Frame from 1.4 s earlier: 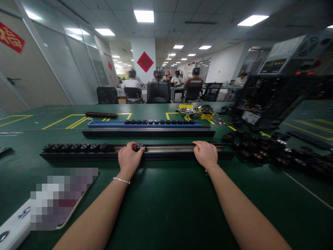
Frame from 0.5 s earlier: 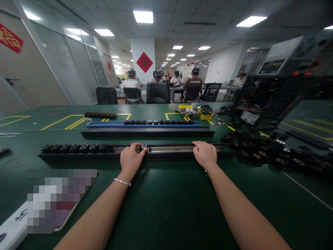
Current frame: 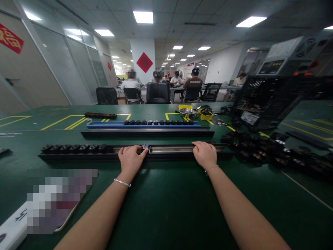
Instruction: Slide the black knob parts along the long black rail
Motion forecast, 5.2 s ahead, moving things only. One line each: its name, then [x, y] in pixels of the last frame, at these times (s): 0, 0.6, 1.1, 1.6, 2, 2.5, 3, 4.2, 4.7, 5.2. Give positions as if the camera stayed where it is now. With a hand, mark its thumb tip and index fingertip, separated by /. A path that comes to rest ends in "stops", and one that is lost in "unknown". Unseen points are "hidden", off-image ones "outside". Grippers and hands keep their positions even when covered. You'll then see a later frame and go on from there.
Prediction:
black knob part: [146, 148] [148, 148] [152, 148] [154, 148] [156, 148] [159, 148] [160, 148] [164, 148] [166, 147] [167, 148]
left hand: [147, 149]/[142, 150] [148, 149]/[145, 150] [149, 151]/[148, 149] [151, 152]/[151, 150] [152, 153]/[152, 149] [153, 154]/[154, 150] [155, 155]/[155, 150] [158, 157]/[159, 149] stops
right hand: [197, 147]/[192, 144] [197, 147]/[192, 144] [197, 147]/[192, 144] [197, 147]/[192, 144] [197, 146]/[192, 144] [196, 146]/[191, 144] [196, 146]/[192, 144] [170, 151]/[170, 144] [163, 148]/[166, 146] [165, 147]/[167, 146]

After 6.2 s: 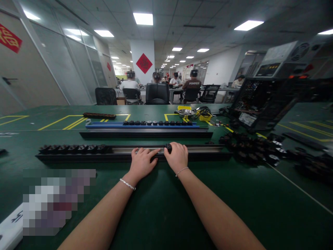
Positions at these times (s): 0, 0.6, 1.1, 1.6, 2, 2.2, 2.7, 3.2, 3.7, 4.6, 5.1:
black knob part: [169, 148] [170, 147] [171, 147] [174, 147] [181, 147] [184, 147] [193, 147] [195, 147] [195, 146] [209, 146] [215, 147]
right hand: [167, 148]/[168, 147] [168, 148]/[170, 147] [169, 148]/[171, 147] [172, 147]/[175, 147] [178, 147]/[180, 148] [181, 147]/[183, 147] [190, 147]/[192, 148] [192, 147]/[194, 148] [192, 147]/[194, 148] [206, 147]/[208, 148] [212, 147]/[214, 148]

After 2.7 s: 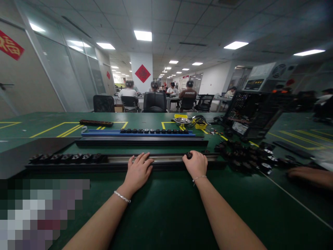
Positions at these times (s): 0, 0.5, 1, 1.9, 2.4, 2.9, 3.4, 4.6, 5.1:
black knob part: [189, 156] [191, 156] [191, 155] [205, 155] [211, 156] [215, 155] [217, 155] [228, 156] [229, 156]
right hand: [186, 156]/[188, 157] [188, 156]/[190, 156] [188, 156]/[191, 157] [202, 156]/[204, 157] [207, 156]/[209, 157] [210, 155]/[213, 155] [212, 156]/[216, 154] [221, 155]/[225, 154] [223, 155]/[226, 154]

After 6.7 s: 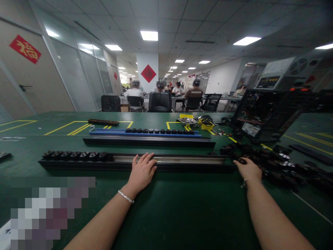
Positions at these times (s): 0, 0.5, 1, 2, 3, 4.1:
black knob part: [109, 157] [109, 157] [109, 156] [111, 155] [115, 155] [119, 156]
left hand: [155, 166]/[157, 163] [152, 163]/[153, 158] [120, 154]/[115, 150] [116, 156]/[113, 151] [118, 156]/[115, 150] [124, 157]/[116, 153]
right hand: [234, 160]/[239, 160] [240, 161]/[244, 158] [217, 150]/[214, 152] [191, 158]/[188, 154] stops

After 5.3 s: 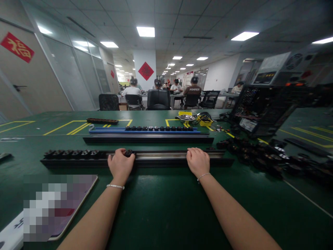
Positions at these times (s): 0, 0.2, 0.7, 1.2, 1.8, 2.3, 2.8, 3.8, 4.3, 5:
black knob part: [127, 153] [130, 153] [133, 153] [135, 153] [137, 153] [140, 153] [142, 154] [146, 154] [147, 154] [150, 153]
left hand: [131, 154]/[125, 150] [133, 154]/[127, 150] [135, 153]/[128, 151] [137, 153]/[131, 151] [140, 153]/[134, 152] [142, 154]/[136, 152] [143, 154]/[137, 152] [145, 155]/[141, 153] [146, 155]/[142, 153] [148, 156]/[146, 154]

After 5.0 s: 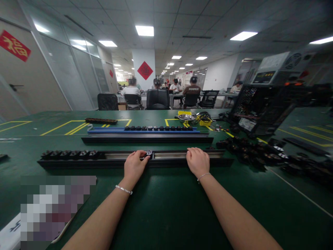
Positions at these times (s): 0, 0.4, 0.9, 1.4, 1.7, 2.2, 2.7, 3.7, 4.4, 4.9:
black knob part: [149, 153] [151, 154] [154, 154] [155, 154] [157, 154] [158, 154] [160, 154] [162, 154] [165, 153] [168, 153]
left hand: [147, 156]/[145, 154] [148, 156]/[146, 155] [149, 157]/[149, 156] [150, 158]/[150, 157] [151, 159]/[152, 157] [152, 160]/[153, 156] [153, 162]/[156, 156] [156, 165]/[158, 156] stops

